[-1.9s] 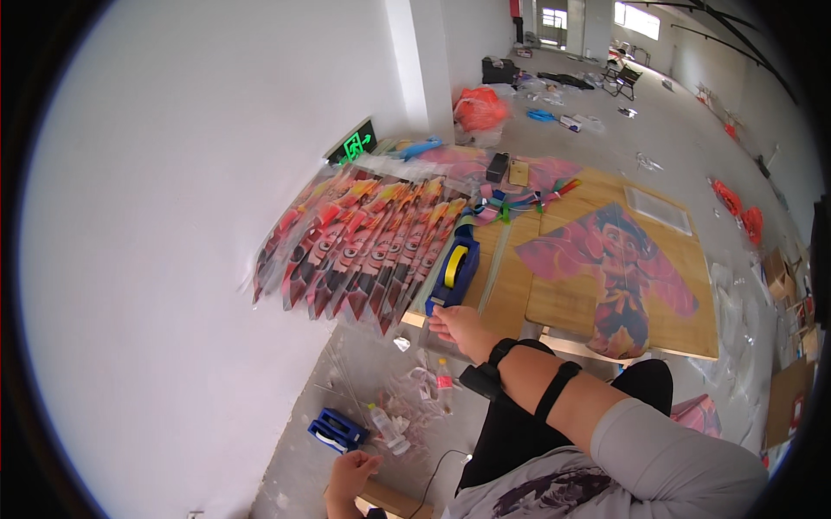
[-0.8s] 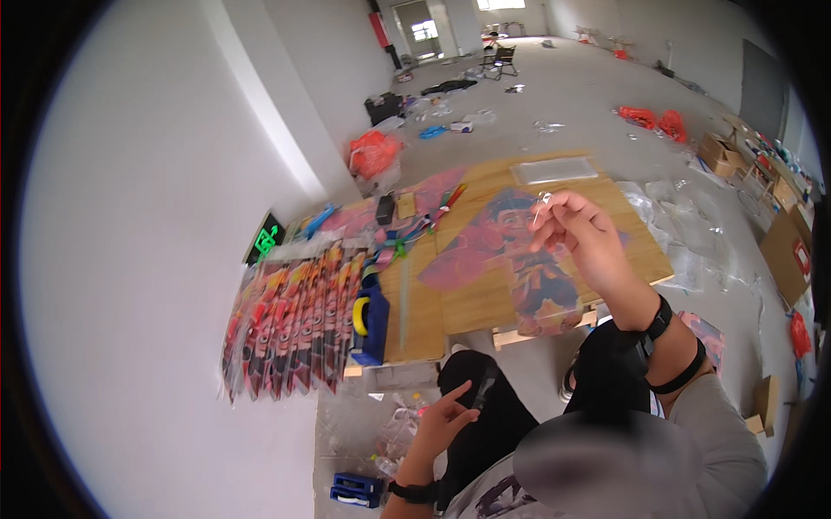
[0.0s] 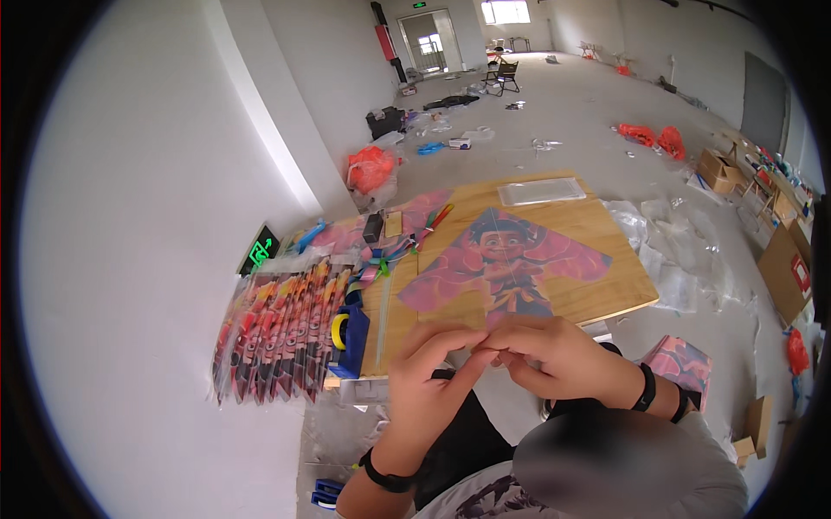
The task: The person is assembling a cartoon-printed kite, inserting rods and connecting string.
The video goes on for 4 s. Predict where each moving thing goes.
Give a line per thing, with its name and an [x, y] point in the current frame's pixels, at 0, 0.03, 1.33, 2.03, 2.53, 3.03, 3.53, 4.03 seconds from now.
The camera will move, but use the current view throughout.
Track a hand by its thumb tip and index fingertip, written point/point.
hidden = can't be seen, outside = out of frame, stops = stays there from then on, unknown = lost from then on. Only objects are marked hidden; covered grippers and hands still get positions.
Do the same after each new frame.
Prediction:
long strip of clear tape: [486, 348] [486, 346] [495, 352] [497, 318] [518, 273] [517, 237] [504, 235] [498, 253]
left hand: [485, 354]/[481, 329] [484, 353]/[481, 332] [467, 312]/[458, 307] [449, 256]/[438, 250] [486, 179]/[481, 171] [490, 162]/[485, 155] [482, 178]/[480, 178] [479, 211]/[478, 210]
right hand: [509, 360]/[488, 349] [505, 362]/[487, 350] [514, 404]/[513, 381] [547, 393]/[543, 388] [548, 379]/[547, 376] [543, 344]/[541, 342] [526, 308]/[533, 307] [518, 297]/[524, 298]

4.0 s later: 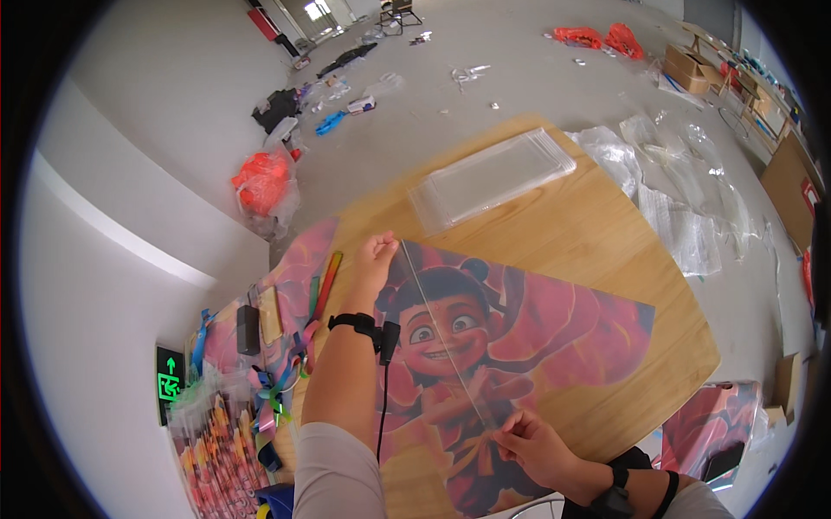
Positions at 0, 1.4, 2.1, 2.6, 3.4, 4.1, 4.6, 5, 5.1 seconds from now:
left hand: [395, 244]/[394, 239] [394, 239]/[396, 235] [399, 233]/[395, 231] [397, 229]/[395, 230] [400, 234]/[399, 235] [395, 230]/[387, 226] [399, 232]/[388, 225] [398, 227]/[388, 223] [393, 228]/[386, 223]
right hand: [498, 435]/[508, 431] [498, 434]/[505, 432] [487, 441]/[476, 427] [493, 443]/[472, 423] stops

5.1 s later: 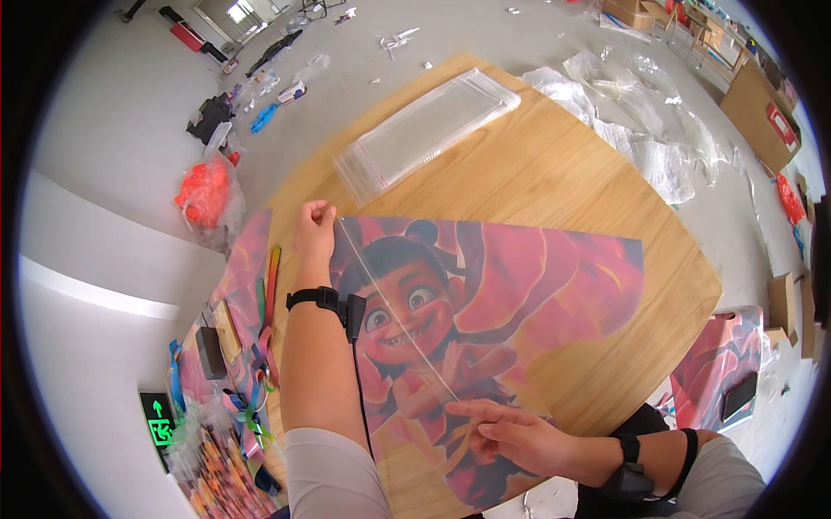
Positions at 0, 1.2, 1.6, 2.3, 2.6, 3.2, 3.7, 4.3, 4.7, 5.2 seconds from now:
left hand: [331, 209]/[323, 205] [456, 404]/[440, 380] [470, 403]/[445, 372] [466, 403]/[447, 374] [466, 402]/[439, 372] [465, 402]/[426, 367] [467, 402]/[431, 366] [466, 403]/[422, 368] [466, 402]/[417, 368] [466, 401]/[446, 377]
right hand: [482, 428]/[453, 411] [512, 366]/[468, 374] [515, 365]/[467, 377] [514, 366]/[465, 380] [509, 373]/[462, 383] [496, 394]/[461, 390] [493, 395]/[459, 392] [495, 399]/[460, 391] [498, 402]/[452, 388] [515, 387]/[451, 380]

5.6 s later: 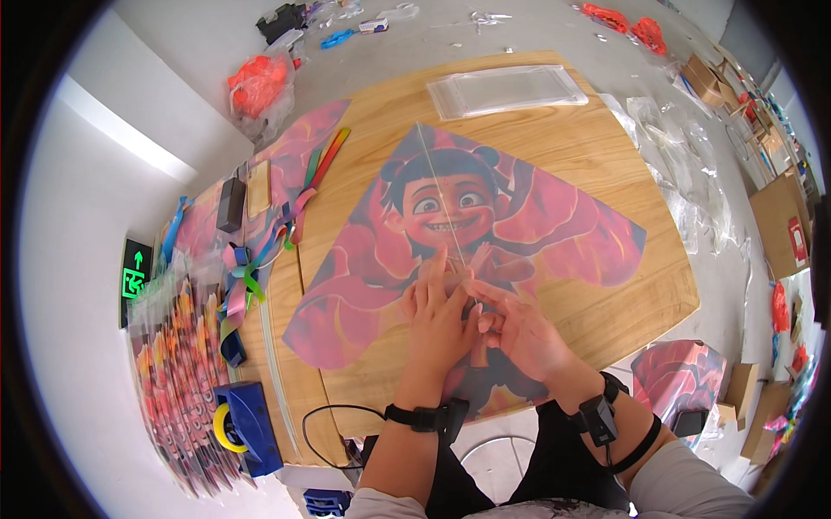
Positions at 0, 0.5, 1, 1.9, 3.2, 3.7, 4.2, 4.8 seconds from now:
left hand: [473, 309]/[471, 274] [473, 311]/[469, 276] [473, 310]/[471, 277] [470, 309]/[472, 288] [476, 309]/[474, 296] [476, 311]/[473, 311] [479, 313]/[476, 308] [493, 316]/[476, 284]
right hand: [510, 299]/[476, 286] [503, 304]/[475, 290] [499, 304]/[472, 287] [510, 294]/[486, 287] [529, 291]/[521, 289] [529, 289]/[522, 288] [530, 286]/[521, 289] [523, 258]/[503, 241]

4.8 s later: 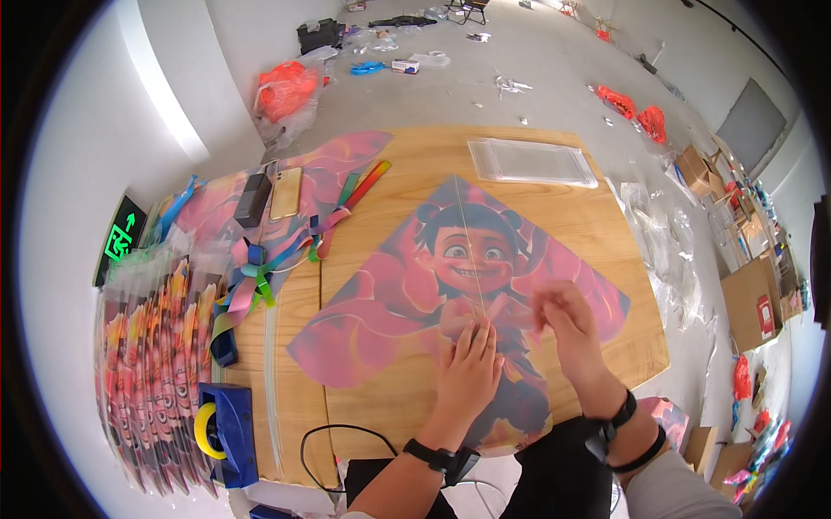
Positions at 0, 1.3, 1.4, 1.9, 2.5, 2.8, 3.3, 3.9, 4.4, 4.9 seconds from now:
left hand: [499, 358]/[489, 328] [507, 359]/[500, 334] [504, 359]/[498, 333] [500, 357]/[500, 332] [495, 354]/[495, 345] [487, 355]/[486, 353] [482, 354]/[488, 334] [454, 446]/[461, 421] [257, 479]/[245, 464] [213, 413]/[225, 415]
right hand: [547, 307]/[535, 291] [472, 228]/[471, 205] [471, 244]/[471, 219] [479, 265]/[475, 240] [493, 303]/[487, 266] [495, 339]/[490, 300] [490, 384]/[493, 349] [547, 459]/[533, 449] [555, 454]/[544, 450] [559, 450]/[549, 446]

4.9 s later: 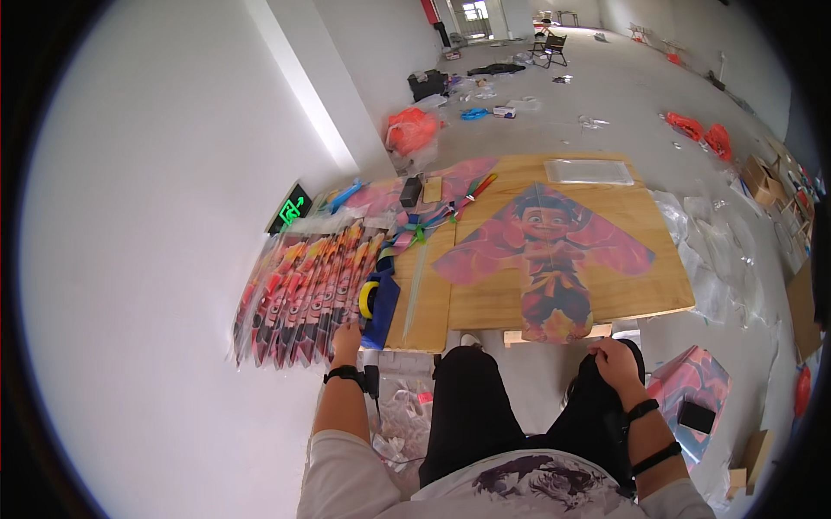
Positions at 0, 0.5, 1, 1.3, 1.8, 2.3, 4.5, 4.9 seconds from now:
short piece of clear tape: hidden hidden [355, 345] [358, 339] [425, 346] [531, 355] [552, 280] [554, 272]
left hand: [355, 319]/[361, 327] [356, 328]/[356, 338] [357, 345]/[354, 346] [352, 341]/[350, 340] [423, 351]/[422, 341] [531, 361]/[530, 339] [549, 277]/[546, 274] [552, 267]/[549, 263]
right hand: [601, 352]/[594, 348] [604, 353]/[597, 350] [598, 352]/[591, 349] [602, 353]/[596, 349] [593, 353]/[588, 348] [534, 359]/[531, 346] [553, 287]/[553, 294] [556, 277]/[555, 288]

